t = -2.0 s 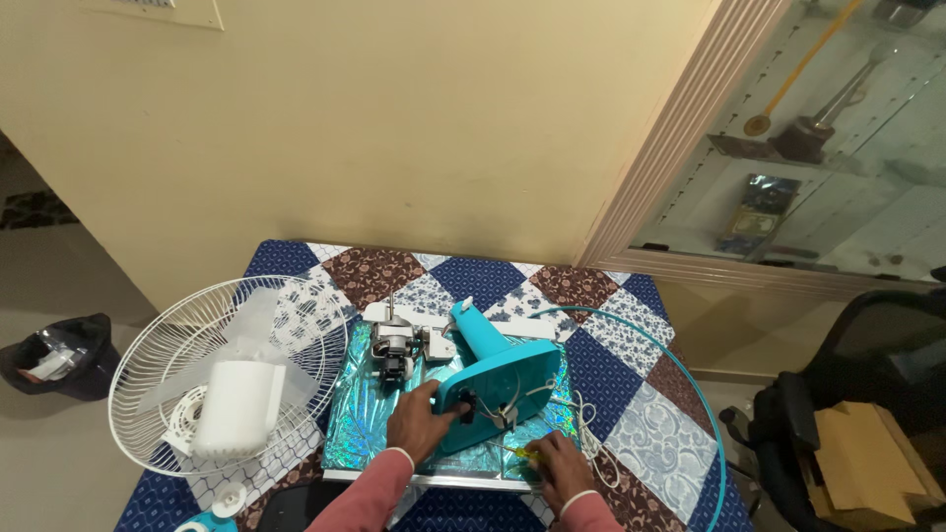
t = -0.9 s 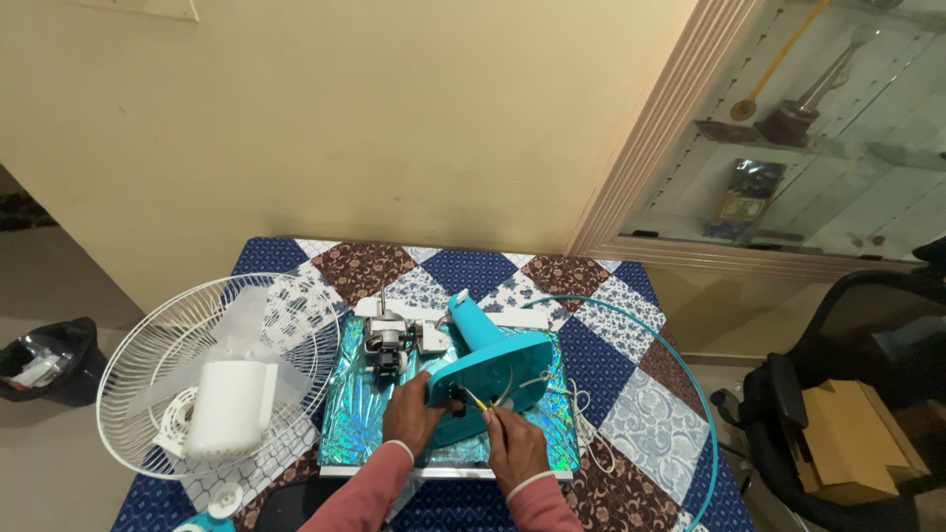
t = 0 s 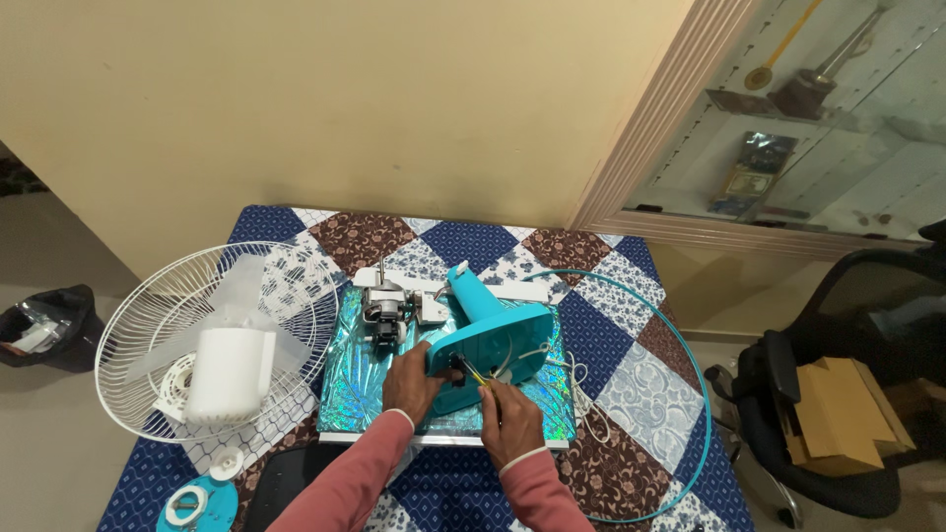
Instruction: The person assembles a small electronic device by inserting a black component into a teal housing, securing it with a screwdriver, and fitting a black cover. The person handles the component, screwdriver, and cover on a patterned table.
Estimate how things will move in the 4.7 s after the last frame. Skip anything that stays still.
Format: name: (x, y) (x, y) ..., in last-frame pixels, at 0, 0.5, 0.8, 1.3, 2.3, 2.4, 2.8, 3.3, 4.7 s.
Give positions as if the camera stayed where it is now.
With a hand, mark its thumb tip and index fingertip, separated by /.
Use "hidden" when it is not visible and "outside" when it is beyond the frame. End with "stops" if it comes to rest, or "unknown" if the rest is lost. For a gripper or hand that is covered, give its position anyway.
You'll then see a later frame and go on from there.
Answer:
right hand: (486, 391)/(487, 387) (474, 394)/(482, 398) (483, 387)/(467, 400) (477, 384)/(487, 392) (473, 382)/(483, 386) (473, 385)/(484, 391) (468, 380)/(483, 387) (471, 378)/(483, 394) (460, 384)/(477, 390)

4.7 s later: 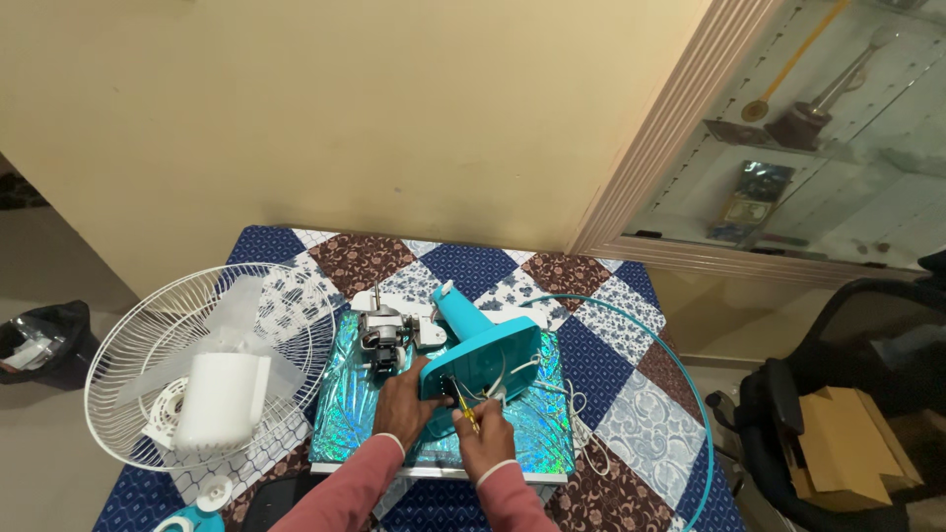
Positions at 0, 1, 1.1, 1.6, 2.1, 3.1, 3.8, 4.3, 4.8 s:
yellow-handled screwdriver: (466, 409) (466, 401) (467, 402) (469, 398) (462, 396) (474, 415) (521, 434) stops
left hand: (450, 399)/(435, 371) (445, 401)/(432, 369) (445, 400)/(431, 369) (446, 401)/(433, 372) (446, 402)/(430, 365) (447, 405)/(430, 374) (436, 413)/(422, 379) (449, 416)/(426, 383) (457, 414)/(429, 383)
right hand: (456, 411)/(473, 418) (466, 409)/(476, 415) (459, 403)/(472, 406) (464, 400)/(472, 416) (459, 399)/(471, 415) (476, 396)/(467, 416) (524, 449)/(529, 434) stops

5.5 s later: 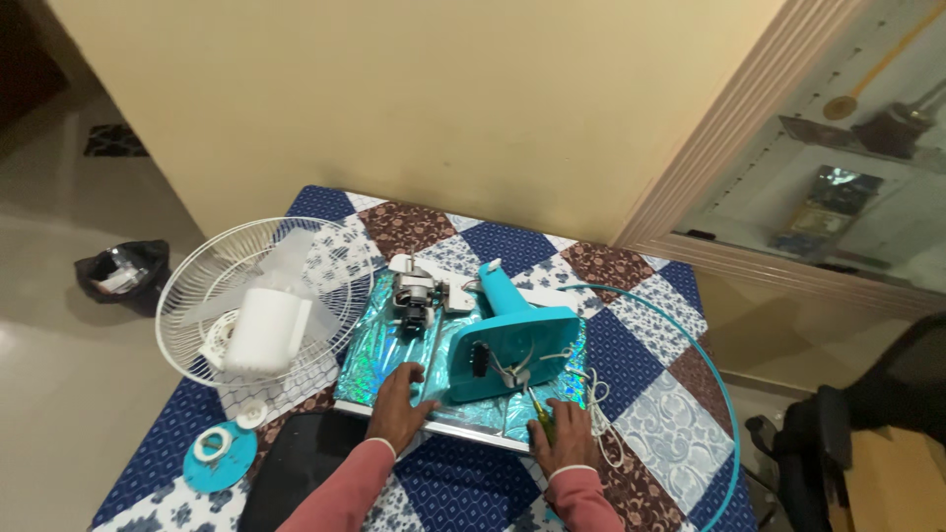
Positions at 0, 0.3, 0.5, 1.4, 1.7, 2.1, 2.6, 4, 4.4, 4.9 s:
left hand: (435, 406)/(420, 372) (356, 419)/(349, 412) (312, 433)/(306, 423) (205, 473)/(213, 458) (215, 473)/(221, 457) (205, 469)/(211, 453) (207, 463)/(207, 453) (233, 458)/(235, 449) (233, 458)/(239, 452) (226, 469)/(236, 459)
right hand: (534, 423)/(548, 403) (494, 421)/(493, 407) (427, 433)/(423, 425) (296, 518)/(293, 512) (307, 527)/(303, 521) (305, 530)/(303, 524) (323, 531)/(321, 527) outside outside outside

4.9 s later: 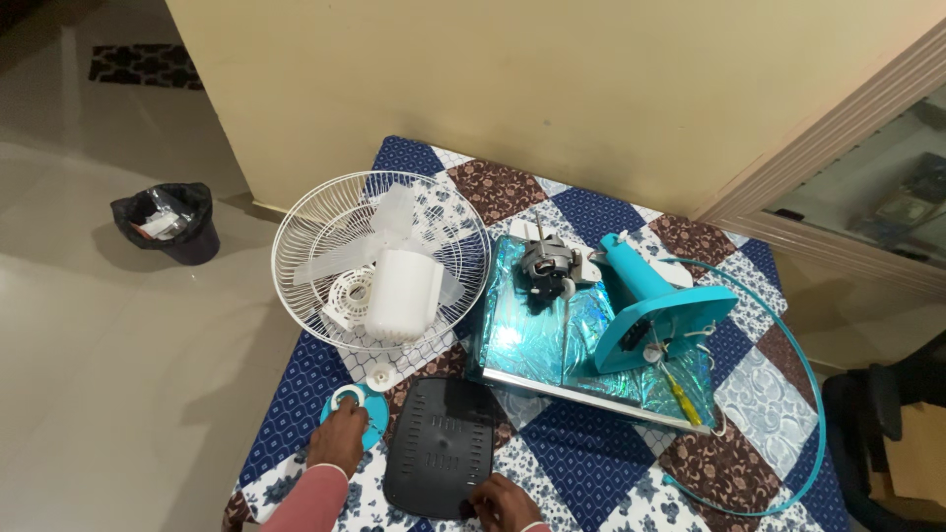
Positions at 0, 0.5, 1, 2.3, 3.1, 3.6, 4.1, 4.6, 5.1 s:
teal fan base housing: (659, 321) (659, 321) (659, 321) (654, 329) (646, 320) (650, 319) (660, 327) (684, 317) (695, 316)
small metal screw: hidden hidden hidden hidden (599, 353) (603, 354) (604, 357) (637, 350) (644, 351)
left hand: (354, 432)/(362, 422) (360, 426)/(348, 416) (522, 443)/(508, 429) (602, 364)/(578, 321) (599, 352)/(582, 345) (606, 353)/(584, 344) (613, 360)/(597, 346) (642, 352)/(624, 342) (655, 353)/(640, 340)
right hand: (485, 511)/(478, 504) (499, 515)/(494, 507) (522, 431)/(507, 425) (617, 378)/(609, 372) (604, 366)/(600, 355) (605, 360)/(605, 354) (609, 364)/(605, 357) (647, 359)/(643, 351) (651, 357)/(647, 350)

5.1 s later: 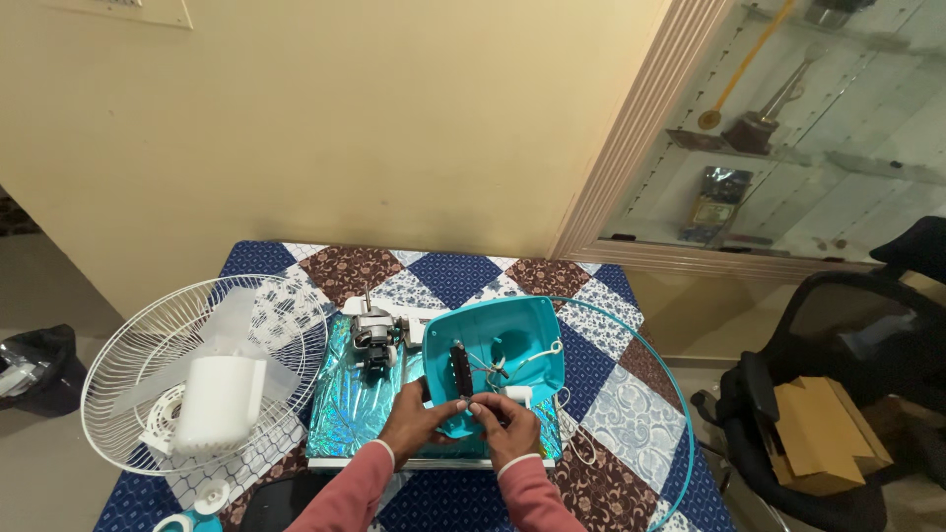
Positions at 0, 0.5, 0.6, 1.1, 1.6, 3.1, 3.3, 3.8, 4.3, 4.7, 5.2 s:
teal fan base housing: (494, 359) (491, 361) (493, 360) (495, 359) (490, 357) (483, 343) stops
yellow-handled screwdriver: (529, 438) (529, 438) (529, 438) (529, 438) (529, 438) (488, 393) (486, 393) (488, 393) (478, 389) stops
left hand: (463, 404)/(458, 393) (460, 404)/(457, 390) (462, 404)/(457, 391) (463, 400)/(459, 387) (456, 397)/(451, 383) (448, 374)/(447, 373) stops
right hand: (474, 407)/(473, 400) (470, 400)/(471, 398) (471, 402)/(473, 400) (467, 400)/(477, 404) (532, 414)/(538, 413) (496, 401)/(498, 391) (493, 401)/(495, 391) (495, 400)/(497, 391) (480, 400)/(486, 390) (479, 395)/(493, 389) (471, 391)/(489, 394)

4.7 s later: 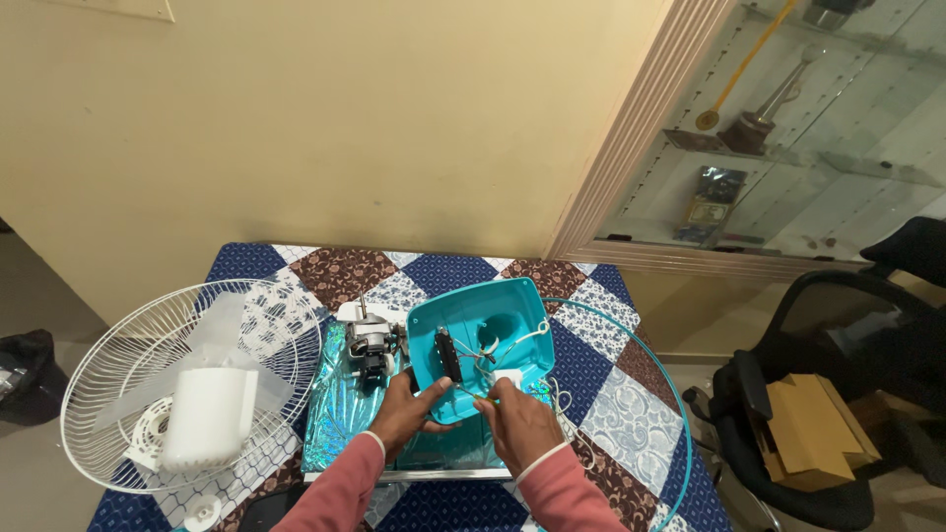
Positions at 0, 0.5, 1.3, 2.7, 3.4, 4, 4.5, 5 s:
teal fan base housing: (479, 347) (483, 353) (481, 353) (485, 359) (486, 360) (492, 364) (487, 355) (484, 348)
left hand: (446, 379)/(445, 376) (451, 384)/(446, 376) (451, 387)/(446, 377) (451, 393)/(447, 382) (452, 394)/(448, 383) (459, 395)/(452, 382) (455, 387)/(451, 379) (454, 382)/(451, 376)
right hand: (480, 403)/(494, 397) (472, 399)/(490, 402) (477, 410)/(497, 391) (474, 418)/(498, 398) (483, 398)/(508, 410) (476, 396)/(498, 406) (487, 421)/(507, 426) (485, 423)/(503, 420)

